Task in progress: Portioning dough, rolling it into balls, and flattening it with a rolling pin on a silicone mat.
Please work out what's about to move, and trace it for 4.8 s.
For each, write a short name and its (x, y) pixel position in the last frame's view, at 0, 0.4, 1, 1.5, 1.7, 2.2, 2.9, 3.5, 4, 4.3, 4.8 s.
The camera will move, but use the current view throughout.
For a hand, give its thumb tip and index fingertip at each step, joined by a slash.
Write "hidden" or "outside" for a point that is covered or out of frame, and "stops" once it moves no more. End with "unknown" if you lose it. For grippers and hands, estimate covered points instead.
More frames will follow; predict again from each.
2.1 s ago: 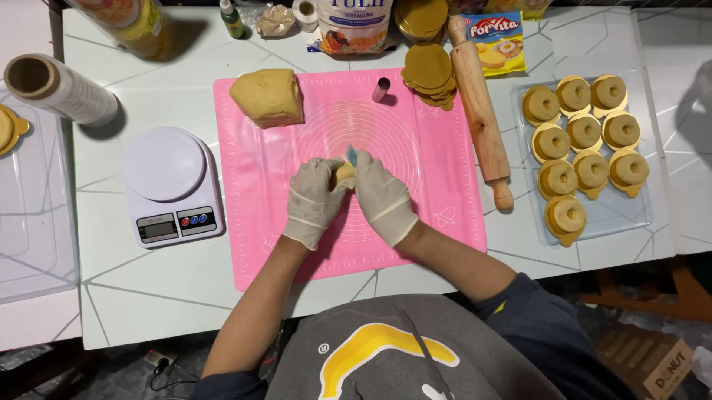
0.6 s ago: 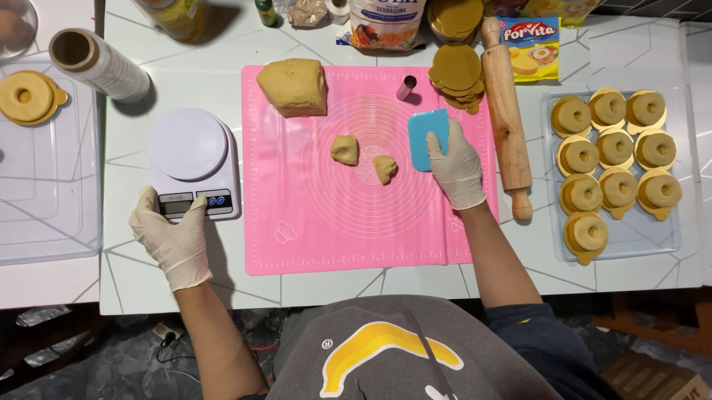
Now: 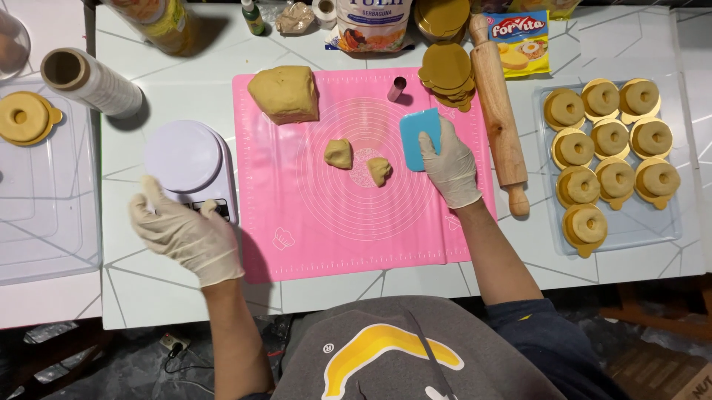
blue dough scraper: (421, 140) (420, 138) (418, 140) (417, 140) (418, 139) (418, 139) (417, 140) (388, 154) (376, 143) (379, 148) (421, 133)
small dough portion: (379, 170) (380, 172) (382, 174) (362, 157) (247, 122) (183, 143) (186, 150) stops
small dough piece: (338, 153) (338, 153) (338, 153) (338, 153) (338, 153) (338, 153) (358, 156) (373, 168) (373, 167) (369, 165) (389, 162)
left hand: (211, 204)/(146, 183) (386, 177)/(399, 158) (377, 179)/(381, 155) (366, 156)/(360, 152) (258, 116)/(241, 111) (185, 135)/(156, 131) (369, 167)/(351, 142) (383, 178)/(369, 159) (379, 175)/(367, 163) (376, 172)/(365, 154) (390, 172)/(388, 140)
right hand: (424, 133)/(439, 116) (424, 135)/(435, 116) (421, 136)/(431, 117) (422, 137)/(432, 117) (421, 137)/(431, 117) (421, 135)/(431, 117) (422, 136)/(432, 117) (392, 155)/(394, 135) (385, 151)/(388, 143) (386, 159)/(394, 155) (423, 125)/(422, 122)

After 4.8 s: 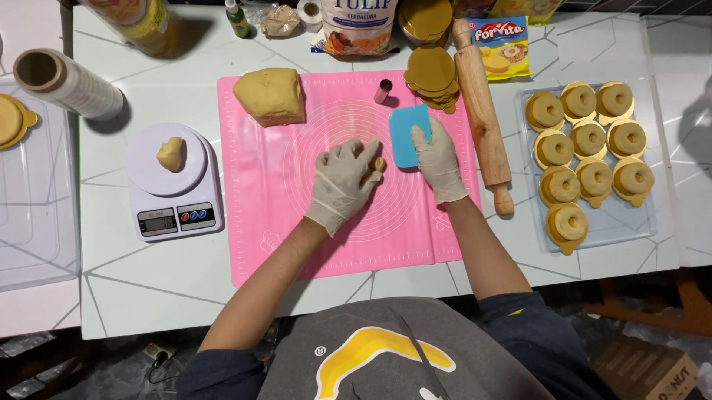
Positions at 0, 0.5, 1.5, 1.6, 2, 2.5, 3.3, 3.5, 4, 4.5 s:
blue dough scraper: (409, 137) (405, 140) (402, 142) (402, 142) (401, 142) (401, 142) (367, 145) (356, 134) (411, 137) (436, 123)
small dough piece: (378, 166) (357, 171) (357, 171) (357, 171) (357, 171) (360, 169) (361, 169) (355, 170) (359, 169) (361, 169)
small dough wedge: hidden (300, 132) (163, 155) (150, 157) stops
left hand: (379, 175)/(377, 143) (314, 132)/(300, 116) (183, 124)/(189, 113) (242, 127)/(248, 115) (315, 148)/(318, 135) (366, 179)/(350, 162) (368, 165)/(362, 158) (367, 165)/(361, 159) (374, 171)/(364, 140) (373, 173)/(366, 144)
right hand: (411, 129)/(410, 126) (407, 133)/(406, 128) (403, 138)/(404, 129) (403, 139)/(404, 131) (402, 138)/(402, 128) (403, 140)/(407, 127) (373, 152)/(378, 150) (362, 142)/(367, 139) (415, 131)/(413, 134) (443, 119)/(446, 109)

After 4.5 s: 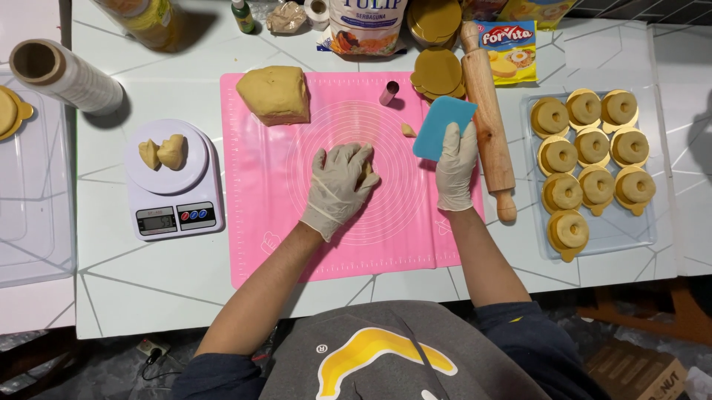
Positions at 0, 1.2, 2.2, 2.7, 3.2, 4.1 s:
blue dough scraper: (443, 127) (431, 134) (424, 134) stops
small dough piece: (365, 171) hidden (318, 107) stops
left hand: (377, 175)/(371, 145) (367, 159)/(373, 146) (172, 118)/(170, 116) (370, 161)/(359, 142) (331, 102)/(327, 86) (152, 156)/(143, 147)
right hand: (450, 123)/(454, 113) (444, 129)/(423, 137) (436, 130)/(421, 130) (435, 129)/(431, 130) (432, 132)/(431, 129) (434, 132)/(424, 129)

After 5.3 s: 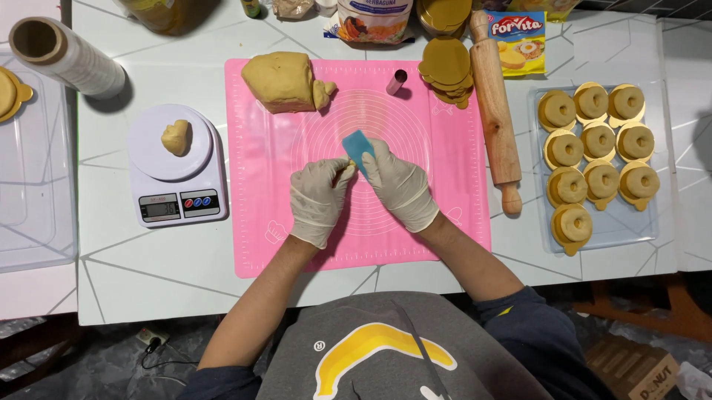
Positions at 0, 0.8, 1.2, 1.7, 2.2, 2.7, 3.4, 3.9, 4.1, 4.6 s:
blue dough scraper: (359, 151) (386, 150) (401, 135) (399, 138) stops
small dough wedge: (348, 168) (346, 166) (346, 166) (342, 166) (337, 161) (203, 131) (161, 147) stops
left hand: (356, 167)/(351, 166) (344, 169)/(345, 156) (368, 168)/(341, 146) (334, 87)/(321, 98) (358, 155)/(329, 145) (212, 129)/(201, 119) (282, 145)/(286, 125) (353, 155)/(355, 147) (351, 154)/(353, 150) (225, 119)/(178, 94)
right hand: (370, 158)/(368, 144) (395, 144)/(396, 136) (412, 128)/(406, 133) (410, 130)/(404, 131) (407, 128)/(401, 129) (407, 130)/(402, 133) stops

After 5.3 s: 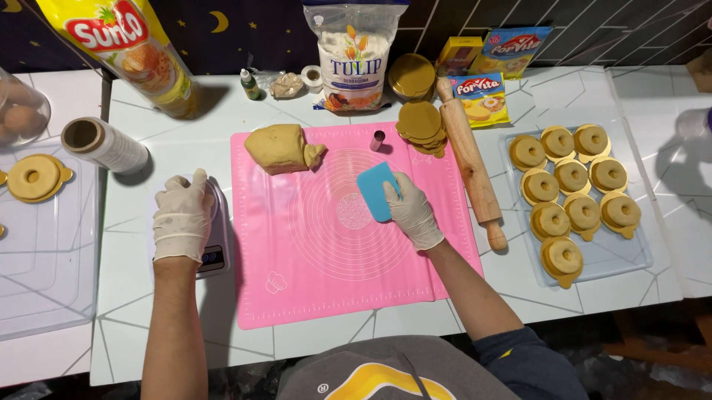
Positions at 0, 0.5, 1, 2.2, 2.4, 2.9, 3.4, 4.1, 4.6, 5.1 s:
blue dough scraper: (379, 190) (393, 181) (414, 174) (419, 180) (419, 180) (419, 180) (419, 180) (419, 180) (419, 180) (410, 175)
small dough portion: hidden (292, 194) (351, 205) (345, 216) (348, 217) (348, 213) (347, 208) (354, 208) stops
left hand: (209, 199)/(203, 174) (299, 190)/(296, 176) (346, 220)/(339, 196) (345, 213)/(344, 203) (352, 216)/(351, 196) (341, 222)/(346, 201) (350, 217)/(344, 198) (344, 218)/(350, 190) (358, 221)/(352, 192) (361, 218)/(349, 192)
right hand: (386, 186)/(386, 185) (396, 178)/(404, 162) (394, 182)/(399, 161) (348, 213)/(340, 204) (358, 210)/(355, 196) (347, 229)/(352, 203) (357, 216)/(354, 207) (358, 221)/(355, 199) (381, 201)/(375, 187) (406, 181)/(426, 166)

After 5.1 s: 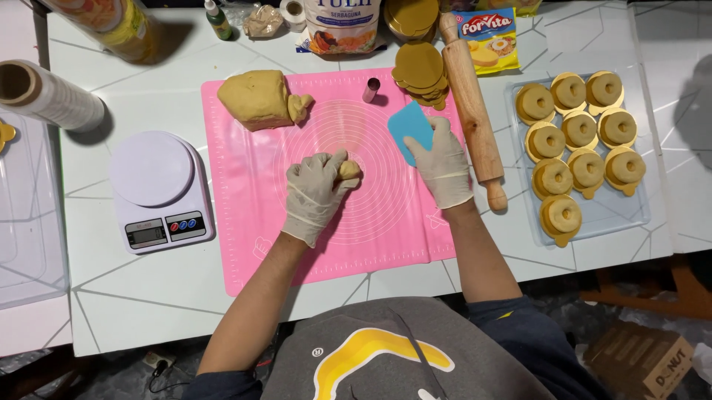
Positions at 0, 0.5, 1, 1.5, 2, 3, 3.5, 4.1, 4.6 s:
blue dough scraper: (411, 132) (401, 86) (397, 75) (387, 83) stops
wooden rolling pin: (472, 111) (472, 111) (472, 111) (469, 104) (423, 97) (346, 175) (344, 180) (341, 178) (342, 195)
left hand: (356, 179)/(342, 151) (365, 172)/(350, 165) (348, 177)/(350, 151) (352, 183)/(368, 156) (364, 187)/(362, 164) (329, 168)/(321, 131) (324, 174)/(320, 140) (339, 173)/(347, 152) (345, 170)/(338, 147)
right hand: (406, 138)/(428, 121) (409, 87)/(414, 71) (400, 81)/(420, 43) (454, 129)/(484, 119) (435, 148)/(460, 105) (366, 162)/(359, 145) (364, 171)/(361, 148) (360, 162)/(354, 137) (359, 204)/(362, 167)

